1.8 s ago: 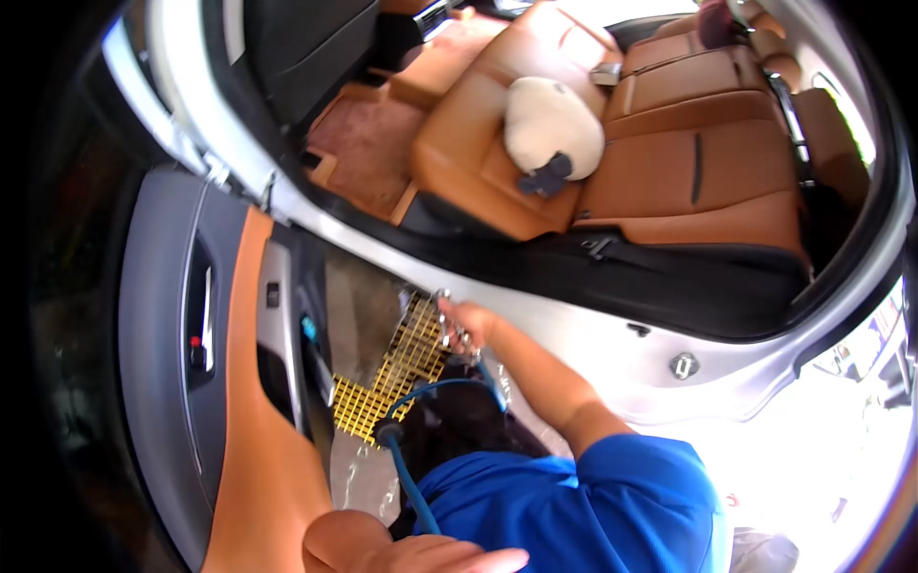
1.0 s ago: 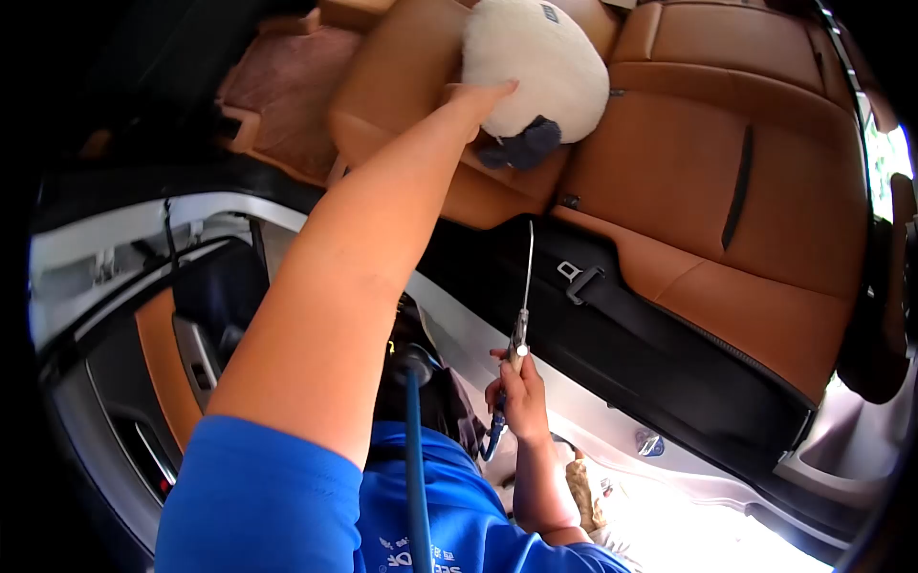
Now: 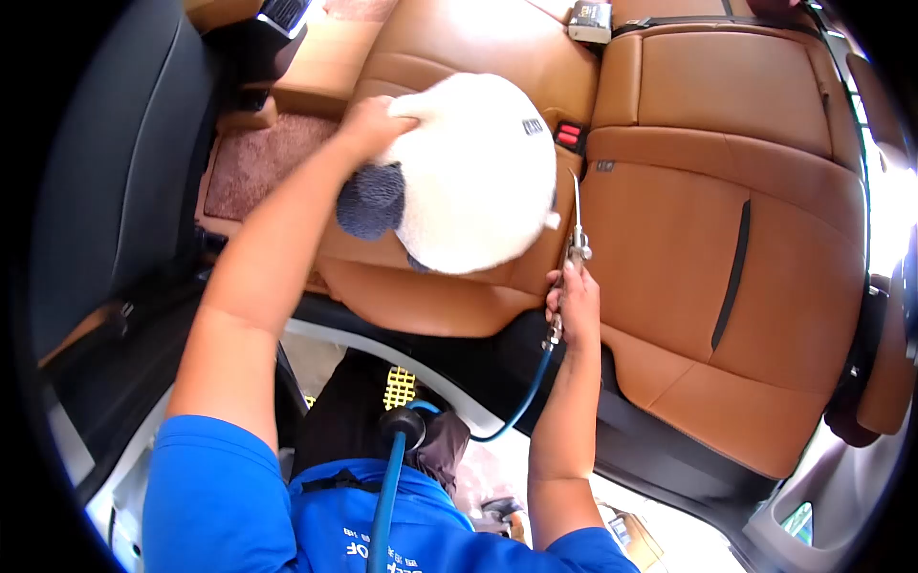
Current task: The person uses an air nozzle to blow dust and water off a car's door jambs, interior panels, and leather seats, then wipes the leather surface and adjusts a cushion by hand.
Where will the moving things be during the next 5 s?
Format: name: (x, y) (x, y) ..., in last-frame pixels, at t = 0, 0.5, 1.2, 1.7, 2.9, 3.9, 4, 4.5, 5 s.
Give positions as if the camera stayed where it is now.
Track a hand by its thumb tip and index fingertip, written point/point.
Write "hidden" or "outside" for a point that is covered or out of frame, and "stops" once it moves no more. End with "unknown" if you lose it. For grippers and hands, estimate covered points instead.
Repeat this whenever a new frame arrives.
metal air blow gun: (577, 249) (646, 250) (636, 246) (642, 232) (400, 4) (354, 15) outside outside (865, 274)
blue air hose with black ball stopper: (400, 434) (470, 335) (535, 270) (453, 310) (402, 136) (409, 141) (396, 85) outside (517, 289)
white plush cushion with dark ears: (462, 172) (524, 178) stops
left hand: (414, 123)/(404, 110) (571, 75)/(573, 67) (582, 40)/(590, 33) (459, 97)/(464, 64) (461, 92)/(460, 61) (467, 96)/(466, 62) (459, 98)/(459, 64) (451, 101)/(457, 70) (421, 134)/(438, 90)
right hand: (570, 262)/(558, 272) (631, 256)/(624, 255) (625, 250)/(618, 245) (630, 243)/(618, 240) (379, 42)/(384, 20) (359, 31)/(367, 22) (341, 9)/outside outside (850, 263)/(827, 272)

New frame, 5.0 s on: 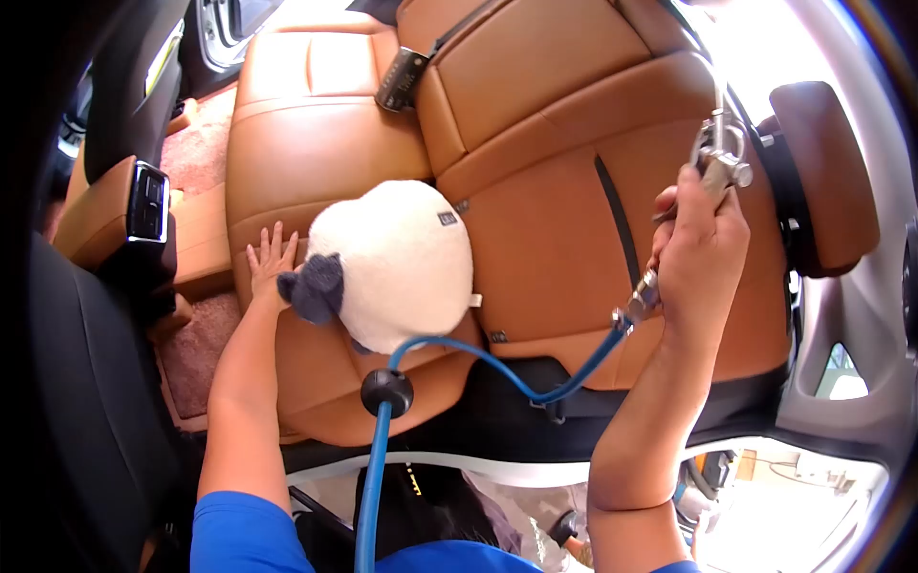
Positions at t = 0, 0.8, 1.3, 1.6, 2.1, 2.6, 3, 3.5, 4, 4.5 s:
metal air blow gun: (717, 165) (558, 456) (482, 477) (454, 500) (448, 505) (351, 562) (413, 550) outside outside outside
blue air hose with black ball stopper: (386, 400) outside outside outside outside outside outside outside outside outside
left hand: (301, 275)/(293, 231) outside outside outside outside outside outside outside outside outside
right hand: (691, 170)/(672, 194) (562, 480)/(559, 461) (494, 488)/(503, 480) (464, 505)/(472, 498) (453, 514)/(457, 500) (365, 569)/(358, 553) (428, 555)/(424, 546) outside outside outside

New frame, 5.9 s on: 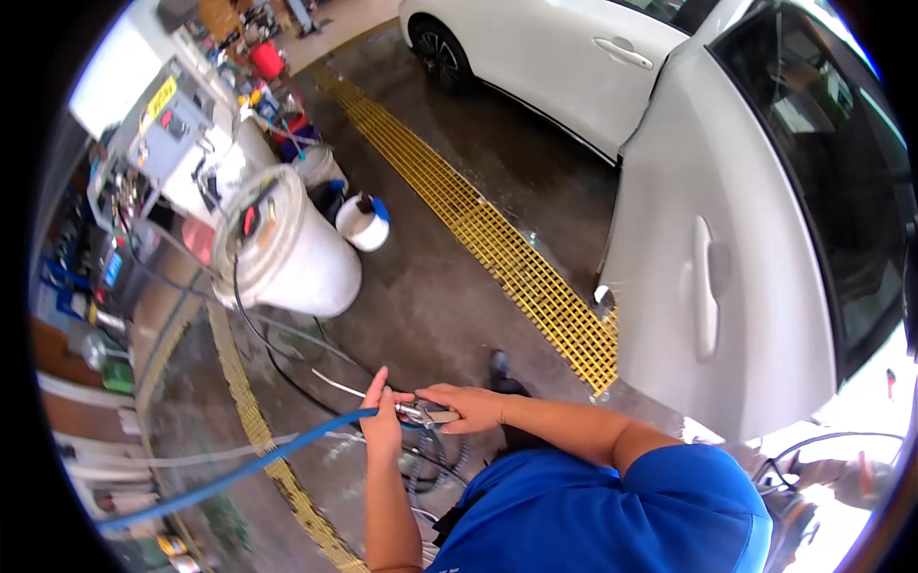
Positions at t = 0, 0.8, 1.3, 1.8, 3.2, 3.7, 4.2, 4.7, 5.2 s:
metal air blow gun: (419, 414) (515, 11) (524, 3) (631, 62) outside (657, 19) (635, 75) (628, 94) (622, 85)
blue air hose with black ball stopper: (344, 420) (452, 130) (459, 67) (535, 58) (539, 72) (450, 68) (498, 81) (513, 77) (516, 28)
white driver's door with tan and gray inner panel: (567, 64) (567, 64) (567, 64) (567, 64) (462, 37) (414, 56) (423, 50) (448, 36) (461, 21)
left hand: (387, 390)/(383, 369) (386, 139)/(395, 133) (448, 59)/(456, 59) (554, 40)/(557, 43) (444, 80)/(447, 81) (334, 98)/(331, 100) (386, 99)/(380, 108) (427, 78)/(426, 84) outside
right hand: (445, 431)/(420, 392) (505, 19)/(506, 26) (518, 10)/(523, 18) (621, 65)/(619, 72) outside (652, 25)/(656, 35) (632, 78)/(635, 87) (625, 96)/(628, 105) (618, 86)/(622, 93)

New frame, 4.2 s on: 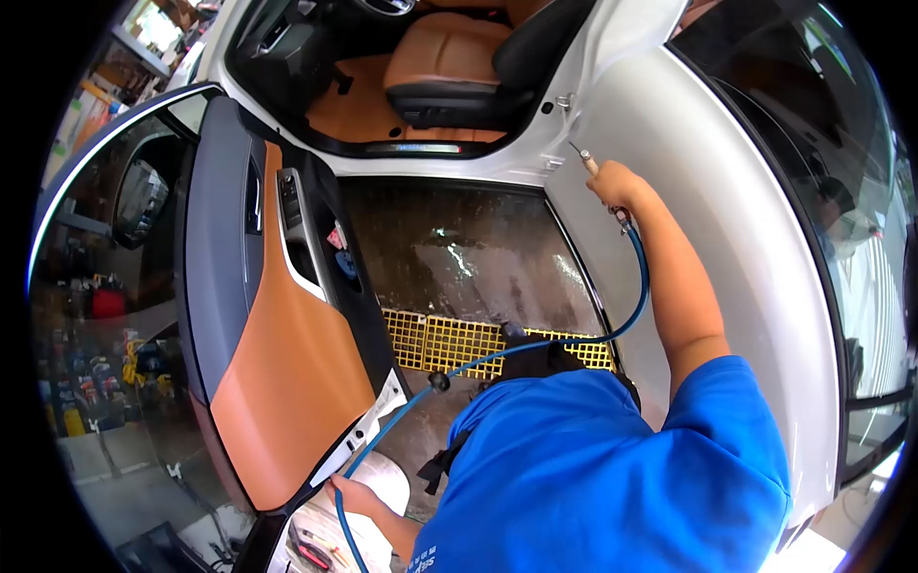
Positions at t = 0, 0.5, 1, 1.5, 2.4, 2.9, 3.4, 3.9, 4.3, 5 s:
metal air blow gun: (591, 166) (558, 164) (531, 142) (430, 111) (347, 90) outside outside outside outside outside
blue air hose with black ball stopper: (438, 381) (427, 321) (338, 204) (322, 146) (323, 114) (337, 53) (341, 36) (333, 34) (337, 43) (320, 59)
white driver's door with tan and gray inner panel: (244, 308) (257, 286) (244, 237) (244, 165) (248, 146) (250, 128) stops
left hand: (331, 478)/(330, 477) (353, 450)/(350, 441) (217, 302)/(201, 271) (214, 179)/(209, 165) (199, 148)/(198, 150) (184, 169)/(185, 168) (182, 171)/(183, 172) (184, 169)/(184, 170) (186, 166)/(185, 165) (187, 165)/(187, 162)
right hand: (594, 182)/(603, 194) (559, 176)/(570, 185) (530, 151)/(540, 159) (431, 117)/(437, 122) (362, 89)/(363, 94) outside outside outside outside outside

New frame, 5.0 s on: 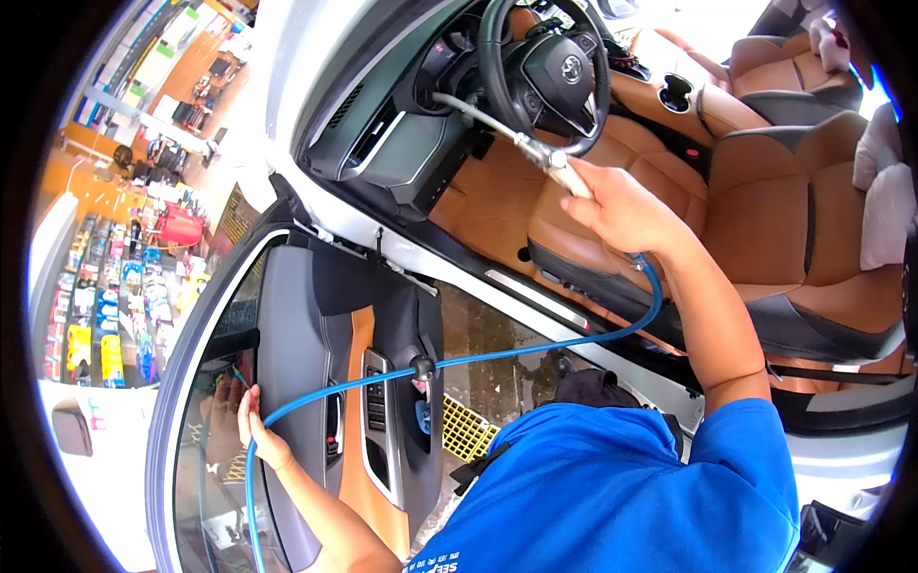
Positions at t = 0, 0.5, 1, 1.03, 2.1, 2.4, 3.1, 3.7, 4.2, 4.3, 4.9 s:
metal air blow gun: (554, 163) (555, 241) (687, 188) (694, 175) (601, 291) (604, 319) (475, 267) (416, 249) (365, 218) (361, 216) (468, 243)
blue air hose with black ball stopper: (422, 368) (418, 372) (437, 362) (441, 362) (412, 365) (428, 367) (398, 364) (383, 363) (371, 371) (369, 372) (353, 386)
right hand: (571, 219)/(554, 183) (581, 266)/(573, 248) (701, 197)/(704, 199) (705, 198)/(708, 201) (621, 304)/(628, 305) (621, 336)/(622, 330) (478, 275)/(484, 271) (424, 258)/(430, 249) (380, 237)/(385, 221) (379, 240)/(382, 222) (471, 287)/(472, 244)

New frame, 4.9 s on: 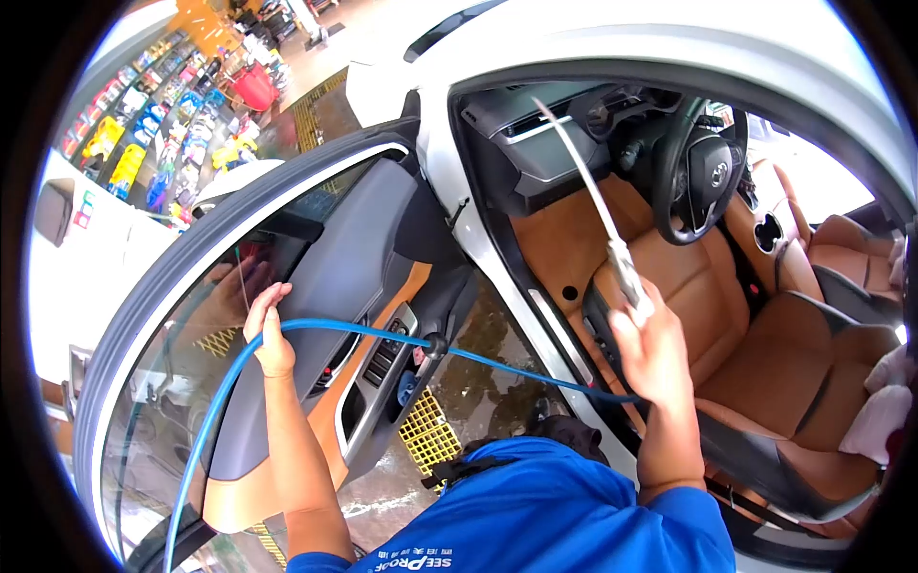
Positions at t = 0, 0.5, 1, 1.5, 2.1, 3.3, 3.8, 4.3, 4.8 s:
metal air blow gun: (627, 279) (506, 199) (491, 212) (490, 252) (501, 272) (578, 446) (586, 505) outside outside
blue air hose with black ball stopper: (435, 345) (441, 341) (446, 341) (440, 332) (427, 335) (426, 390) (420, 423) (396, 486) (386, 504)
left hand: (272, 309)/(277, 285) (271, 307)/(278, 283) (270, 304)/(276, 282) (269, 304)/(274, 281) (268, 305)/(273, 282) (281, 323)/(291, 304) (284, 322)/(297, 302) (282, 321)/(295, 296) (275, 326)/(290, 298)
right hand: (613, 317)/(626, 281) (504, 223)/(522, 218) (486, 231)/(501, 229) (493, 263)/(505, 264) (497, 281)/(512, 283) (570, 459)/(578, 453) (569, 513)/(580, 520) outside outside

